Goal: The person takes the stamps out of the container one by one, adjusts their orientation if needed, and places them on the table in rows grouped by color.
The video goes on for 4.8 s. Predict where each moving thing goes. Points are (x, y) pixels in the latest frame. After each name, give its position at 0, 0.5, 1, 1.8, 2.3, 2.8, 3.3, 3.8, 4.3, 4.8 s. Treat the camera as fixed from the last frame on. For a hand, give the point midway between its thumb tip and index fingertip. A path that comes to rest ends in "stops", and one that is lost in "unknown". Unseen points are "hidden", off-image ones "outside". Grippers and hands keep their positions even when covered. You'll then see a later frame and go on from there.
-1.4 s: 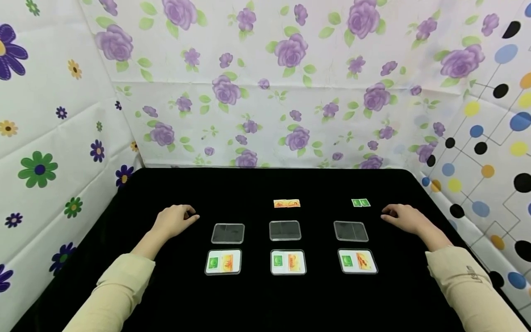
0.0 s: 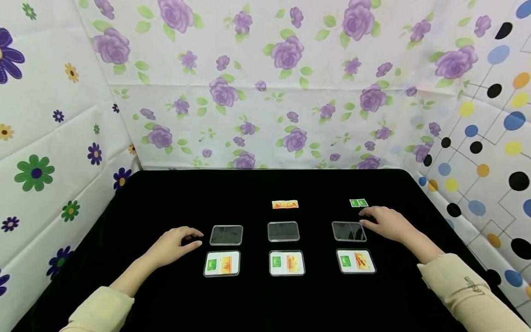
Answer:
left hand: (201, 239) (202, 249) (206, 258) stops
right hand: (355, 218) (334, 220) (306, 231) (261, 257) (230, 264) (215, 260) (211, 261) (206, 262) stops

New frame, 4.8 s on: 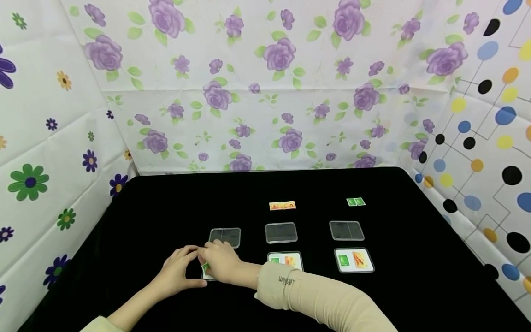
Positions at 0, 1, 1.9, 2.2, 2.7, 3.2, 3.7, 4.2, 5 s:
small green stamp: (206, 267) (213, 266) (235, 255) (246, 249) (266, 245) (294, 240) (315, 231) (330, 219) (342, 199)
right hand: (204, 265) (208, 260) (228, 250) (239, 244) (259, 240) (286, 234) (307, 225) (324, 215) (335, 196)

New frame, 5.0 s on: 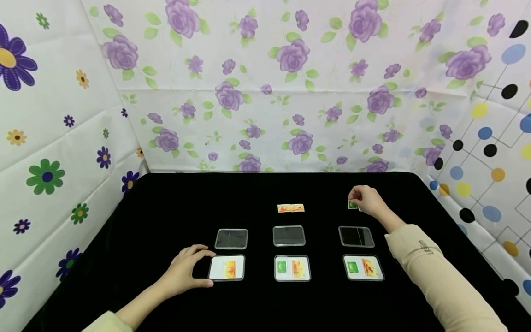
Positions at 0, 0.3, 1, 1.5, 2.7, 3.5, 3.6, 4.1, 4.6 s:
right hand: (346, 200) (347, 200) (348, 200) (348, 201) (354, 198) (348, 200) (346, 201) (339, 205) (326, 210)

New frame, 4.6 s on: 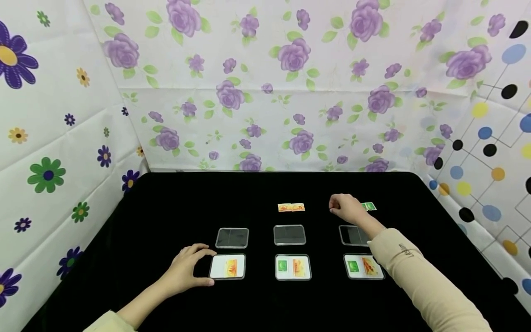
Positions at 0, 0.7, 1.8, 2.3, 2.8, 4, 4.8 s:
right hand: (326, 209) (307, 217) (273, 237) (260, 247) (242, 258) (228, 265) (228, 263)

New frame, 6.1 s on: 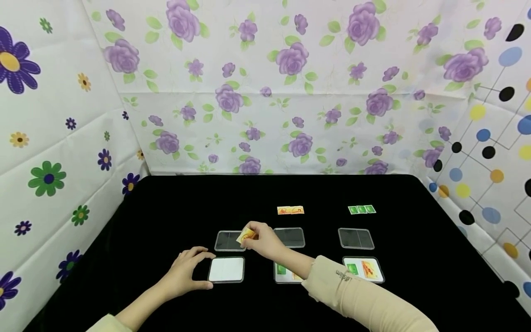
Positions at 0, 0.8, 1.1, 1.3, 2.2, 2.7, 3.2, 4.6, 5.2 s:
orange and yellow stamp: (246, 236) (257, 236) (262, 231) (265, 228) (270, 214) stops
right hand: (240, 238) (253, 232) (258, 228) (261, 225) (268, 211) (271, 206) stops

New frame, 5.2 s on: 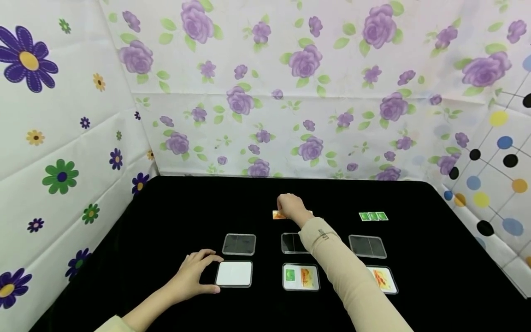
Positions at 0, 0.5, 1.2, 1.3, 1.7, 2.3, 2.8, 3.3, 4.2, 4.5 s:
left hand: (219, 272) (219, 271) (220, 272) (220, 271) (220, 270) (222, 270) (225, 269) (237, 268) (275, 267) (281, 271)
right hand: (278, 209) (277, 206) (282, 204) (283, 204) (287, 207) (292, 214) (298, 227) (303, 238) (302, 254) (297, 260)

